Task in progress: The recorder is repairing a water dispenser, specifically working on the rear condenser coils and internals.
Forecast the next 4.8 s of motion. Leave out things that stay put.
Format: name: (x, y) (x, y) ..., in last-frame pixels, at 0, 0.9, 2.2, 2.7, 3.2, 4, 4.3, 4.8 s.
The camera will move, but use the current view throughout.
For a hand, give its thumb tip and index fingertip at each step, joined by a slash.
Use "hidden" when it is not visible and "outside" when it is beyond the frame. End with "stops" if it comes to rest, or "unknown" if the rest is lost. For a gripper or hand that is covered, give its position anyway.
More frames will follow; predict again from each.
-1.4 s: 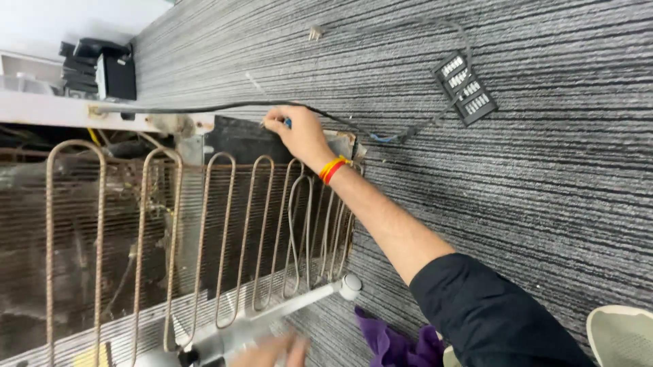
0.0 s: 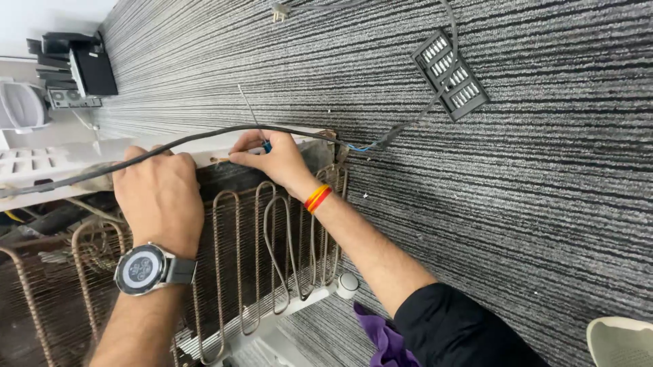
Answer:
blue-handled screwdriver: (260, 133) (261, 135) (261, 132) (251, 143) (242, 143) (247, 137) (251, 142) (269, 178)
left hand: (187, 177)/(183, 179) (187, 159)/(188, 158) (188, 160)/(200, 152) (183, 163)/(196, 154) (189, 161)/(199, 152) (196, 175)/(206, 165) (206, 174)/(210, 170) (199, 169)/(202, 172)
right hand: (232, 158)/(235, 150) (233, 159)/(238, 152) (239, 145)/(259, 150) (233, 155)/(264, 164) (221, 162)/(246, 164) (218, 169)/(240, 159) (215, 175)/(257, 163) (269, 188)/(265, 185)

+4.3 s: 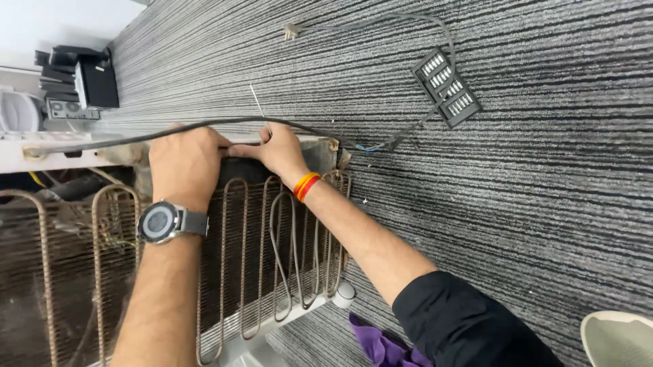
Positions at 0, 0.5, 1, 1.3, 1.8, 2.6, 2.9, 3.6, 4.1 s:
blue-handled screwdriver: (265, 122) (281, 152) (277, 166) (277, 159) (272, 157) (263, 156) (271, 159) (250, 166) (261, 161)
left hand: (225, 143)/(228, 140) (218, 139)/(220, 143) (216, 137)/(219, 142) (217, 137)/(219, 142) (220, 137)/(222, 141) (221, 134)/(224, 140) (220, 133)/(224, 140) (218, 131)/(223, 136) (211, 132)/(217, 136)
right hand: (230, 150)/(269, 143) (281, 159)/(276, 160) (280, 174)/(275, 155) (272, 168)/(270, 157) (268, 166)/(266, 155) (265, 166)/(272, 159) (270, 162)/(280, 143) (260, 173)/(264, 161) (261, 164)/(274, 171)

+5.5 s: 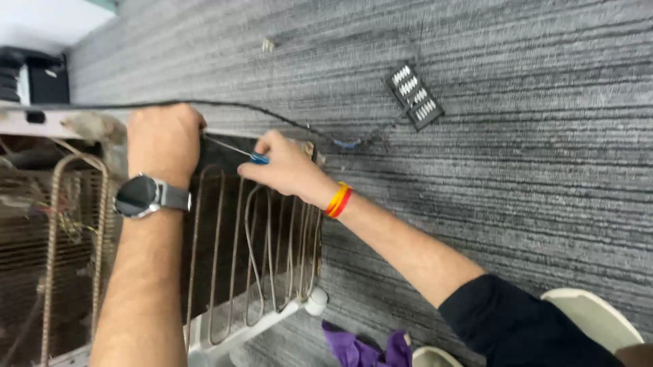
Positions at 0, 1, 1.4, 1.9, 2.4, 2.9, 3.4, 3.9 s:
blue-handled screwdriver: (251, 156) (245, 141) (245, 148) (239, 144) (242, 145) (245, 146) (233, 137) (221, 154)
left hand: (192, 122)/(196, 126) (190, 115)/(198, 120) (192, 116)/(195, 123) (190, 121)/(197, 123) (192, 122)/(198, 124) (187, 122)/(195, 125) (223, 169)/(220, 164) outside
right hand: (245, 162)/(259, 154) (248, 151)/(254, 142) (241, 148)/(254, 155) (240, 144)/(249, 144) (245, 158)/(254, 145) (239, 151)/(253, 144) (228, 137)/(239, 137) (211, 160)/(219, 143)

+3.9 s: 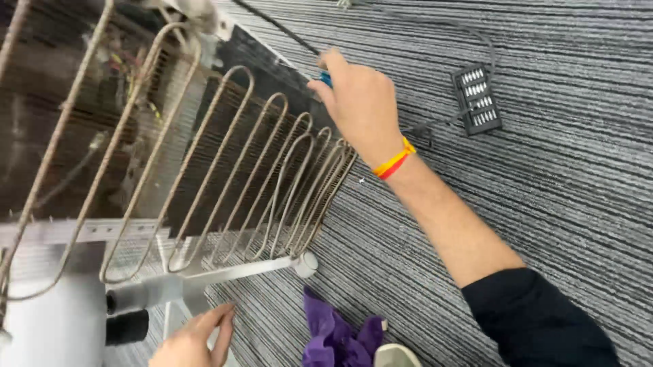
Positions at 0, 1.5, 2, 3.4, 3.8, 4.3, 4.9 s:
blue-handled screwdriver: (320, 77) (302, 95) (302, 85) (329, 77) (322, 88) (317, 83) (317, 82)
left hand: (232, 315)/(229, 300) (265, 269)/(261, 244) (259, 272)/(256, 251) (260, 260)/(259, 244) stops
right hand: (309, 80)/(324, 66) (296, 85)/(312, 100) (296, 96)/(284, 83) (311, 92)/(328, 79) (305, 99)/(318, 86) (301, 94)/(313, 80) (300, 93)/(313, 80)

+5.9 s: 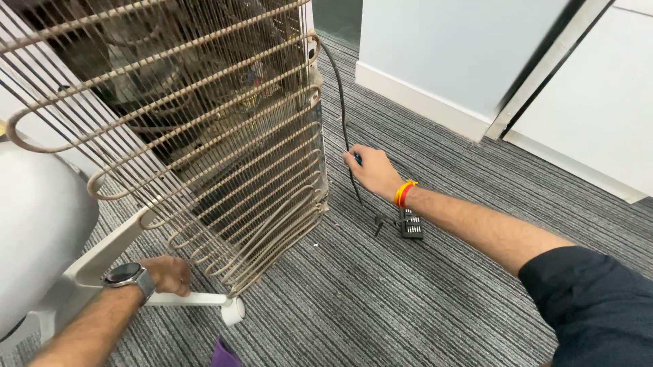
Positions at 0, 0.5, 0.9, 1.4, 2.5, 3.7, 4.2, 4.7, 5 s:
blue-handled screwdriver: (353, 156) (349, 152) (344, 163) (356, 161) (346, 169) (348, 161) (351, 154) (348, 161) (348, 152)
left hand: (185, 296)/(186, 284) (180, 298)/(182, 286) (183, 296)/(184, 284) (183, 300)/(180, 292) (175, 300)/(168, 296) (175, 296)/(175, 289) (184, 286)/(185, 279) (185, 287)/(186, 281) (178, 290)/(180, 279)
right hand: (345, 156)/(349, 159) (346, 155)/(353, 155) (345, 152)/(342, 163) (350, 165)/(358, 161) (348, 163)/(345, 179) (347, 159)/(349, 169) (356, 163)/(359, 159) (341, 162)/(350, 153) (353, 162)/(356, 157)

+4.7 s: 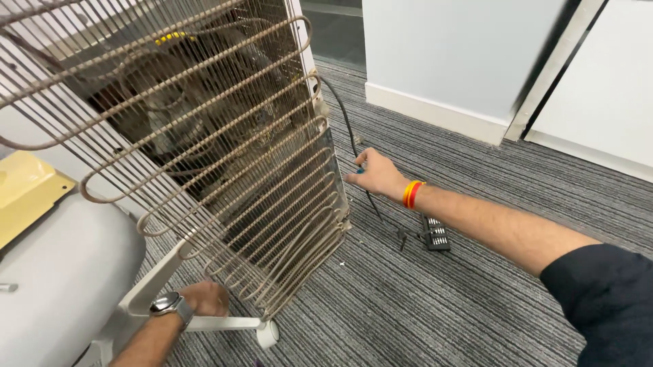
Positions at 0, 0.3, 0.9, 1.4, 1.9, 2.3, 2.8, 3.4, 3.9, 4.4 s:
blue-handled screwdriver: (357, 170) (356, 161) (356, 164) (358, 170) (355, 177) (355, 183) (354, 187) (361, 190) (354, 204) hidden
left hand: (221, 315)/(222, 309) (215, 318)/(216, 308) (211, 323)/(211, 312) (207, 325)/(211, 313) (200, 287)/(198, 289) (205, 279)/(193, 284) (211, 281)/(196, 279) (210, 287)/(214, 268) (207, 273)/(187, 278) (215, 283)/(131, 248)
right hand: (350, 172)/(359, 162) (362, 171)/(364, 165) (365, 174)/(366, 170) (351, 176)/(363, 171) (351, 185)/(358, 178) (346, 188)/(358, 187) (345, 193)/(358, 184) (351, 197)/(364, 188) (344, 218)/(360, 202) (407, 331)/(409, 330)

